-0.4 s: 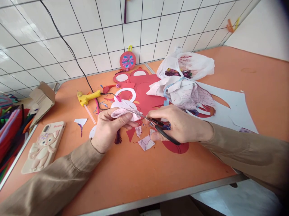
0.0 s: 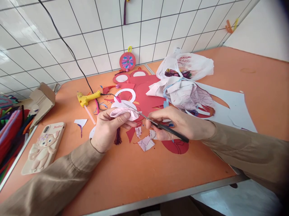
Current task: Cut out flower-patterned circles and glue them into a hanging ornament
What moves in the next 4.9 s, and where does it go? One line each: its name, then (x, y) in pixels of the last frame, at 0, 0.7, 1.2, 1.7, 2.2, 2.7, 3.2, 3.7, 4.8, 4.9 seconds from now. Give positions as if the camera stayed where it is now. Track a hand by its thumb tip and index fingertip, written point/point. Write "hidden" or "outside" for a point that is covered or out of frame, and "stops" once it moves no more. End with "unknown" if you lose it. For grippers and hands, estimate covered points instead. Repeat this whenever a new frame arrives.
pink flower-patterned paper circle: (125, 112) (125, 111) (124, 110) (124, 110) (129, 118) (128, 117) (128, 116) (134, 123) (136, 125) (136, 126)
black-handled scissors: (160, 125) (157, 125) (155, 124) (154, 124) (157, 128) (155, 127) (154, 126) (157, 129) stops
left hand: (133, 112)/(131, 116) (133, 112)/(131, 117) (132, 111)/(130, 116) (132, 111)/(130, 117) (135, 117)/(137, 123) (134, 115)/(136, 122) (132, 114)/(133, 122) (138, 120)/(140, 127) (141, 122)/(140, 129) (142, 121)/(141, 131)
right hand: (151, 142)/(152, 133) (145, 139)/(154, 131) (143, 138)/(155, 131) (146, 137)/(158, 131) (149, 140)/(159, 131) (146, 139)/(163, 128) (146, 137)/(163, 129) (149, 141)/(163, 131) (147, 146)/(160, 133) (146, 146)/(160, 133)

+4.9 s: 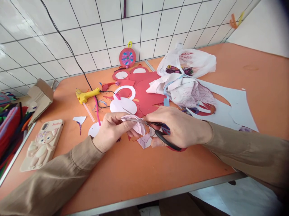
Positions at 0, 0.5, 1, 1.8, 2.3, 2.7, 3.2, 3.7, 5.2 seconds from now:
pink flower-patterned paper circle: (135, 124) (135, 124) (134, 123) (137, 126) (135, 127) (136, 127) (139, 132) (137, 131) (135, 137)
left hand: (141, 119)/(141, 129) (140, 119)/(138, 127) (134, 115)/(135, 126) (138, 118)/(140, 131) (138, 118)/(135, 131) (136, 117)/(136, 130) (141, 122)/(142, 132) (137, 120)/(139, 130) (139, 127)/(136, 140)
right hand: (145, 144)/(159, 131) (147, 139)/(164, 128) (143, 139)/(164, 127) (149, 136)/(161, 129) (146, 139)/(165, 128) (146, 139)/(162, 129) (146, 142)/(162, 130) (148, 141)/(162, 130) (148, 136)/(163, 129)

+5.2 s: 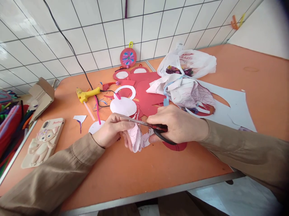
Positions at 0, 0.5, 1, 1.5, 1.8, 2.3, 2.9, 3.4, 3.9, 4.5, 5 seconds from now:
pink flower-patterned paper circle: (135, 136) (136, 137) (134, 136) (129, 112) (125, 107) (116, 101) (118, 100) (119, 101) (119, 101) (121, 104) (122, 105)
black-handled scissors: (151, 127) (152, 129) (151, 127) (159, 96) (158, 94) (157, 96) (153, 97) (148, 96) stops
bunch of red, blue and patterned paper scraps: (147, 140) (147, 140) (147, 140) (147, 140) (147, 140) (147, 140) (147, 140) (147, 140) (147, 140) (167, 137) (160, 133)
left hand: (138, 125)/(135, 138) (140, 129)/(138, 138) (139, 125)/(135, 141) (128, 107)/(133, 115) (133, 112)/(131, 110) (126, 103)/(122, 104) (128, 104)/(124, 107) (127, 104)/(124, 107) (128, 105)/(125, 107) (129, 107)/(125, 109) (131, 108)/(127, 112)
right hand: (147, 135)/(162, 128) (146, 145)/(162, 130) (145, 138)/(162, 130) (155, 107)/(159, 96) (156, 102)/(159, 101) (157, 99)/(158, 94) (153, 100)/(159, 100) (153, 97)/(154, 99) (145, 102)/(146, 106) (178, 125)/(167, 124) (149, 143)/(148, 133)

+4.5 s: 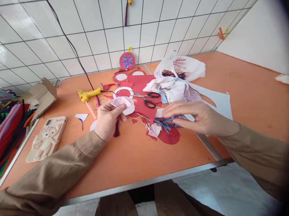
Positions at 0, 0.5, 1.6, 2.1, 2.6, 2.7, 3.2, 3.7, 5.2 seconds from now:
pink flower-patterned paper circle: (122, 103) (123, 104) (126, 104) (119, 99) (119, 98) (118, 98) (118, 99) (118, 98) (121, 100)
bunch of red, blue and patterned paper scraps: (162, 130) (156, 129) (157, 116) (163, 103) (170, 110) (169, 121) (165, 119) (136, 126) hidden
left hand: (129, 105)/(126, 107) (131, 106)/(127, 110) (134, 108)/(130, 111) (126, 100)/(123, 103) (125, 100)/(124, 101) (125, 101)/(124, 102) (124, 101)/(123, 103) (124, 100)/(123, 101) (127, 102)/(126, 105)
right hand: (171, 120)/(162, 120) (147, 139)/(145, 130) (153, 115)/(150, 113) (158, 92)/(161, 98) (171, 115)/(181, 120) (172, 123)/(164, 120) (170, 120)/(165, 125) (139, 127)/(137, 128) unknown

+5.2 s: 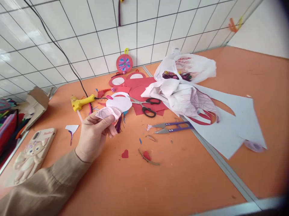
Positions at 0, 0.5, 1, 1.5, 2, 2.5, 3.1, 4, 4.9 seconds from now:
pink flower-patterned paper circle: (108, 113) (108, 113) (111, 118) (98, 103) (53, 83) (41, 79) (40, 78) (36, 76) (92, 103)
white paper circle with purple tassel and bell: (119, 104) (119, 104) (119, 104) (119, 104) (116, 104) (108, 94) (111, 134) (85, 164) (98, 127)
left hand: (116, 115)/(115, 118) (116, 114)/(114, 116) (119, 121)/(119, 124) (100, 105)/(97, 104) (62, 86)/(60, 88) (52, 84)/(48, 83) (55, 83)/(44, 90) (51, 84)/(43, 84) (100, 104)/(96, 107)

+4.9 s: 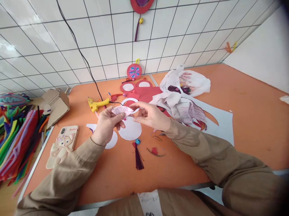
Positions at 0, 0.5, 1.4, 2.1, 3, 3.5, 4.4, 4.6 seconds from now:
pink flower-patterned paper circle: (122, 111) (128, 114) (133, 117) (137, 132) (130, 127) stops
left hand: (130, 113)/(123, 114) (133, 119)/(130, 111) (131, 117)/(129, 117) (136, 123)/(134, 119) (125, 124)/(125, 115) (122, 119)/(124, 111) (121, 123)/(121, 112) (120, 124)/(122, 110)
right hand: (132, 117)/(130, 110) (133, 114)/(134, 117) (135, 107)/(139, 112) (130, 116)/(134, 119) (136, 121)/(134, 119) (138, 125)/(140, 126) (136, 121)/(138, 124) (136, 123)/(137, 124)

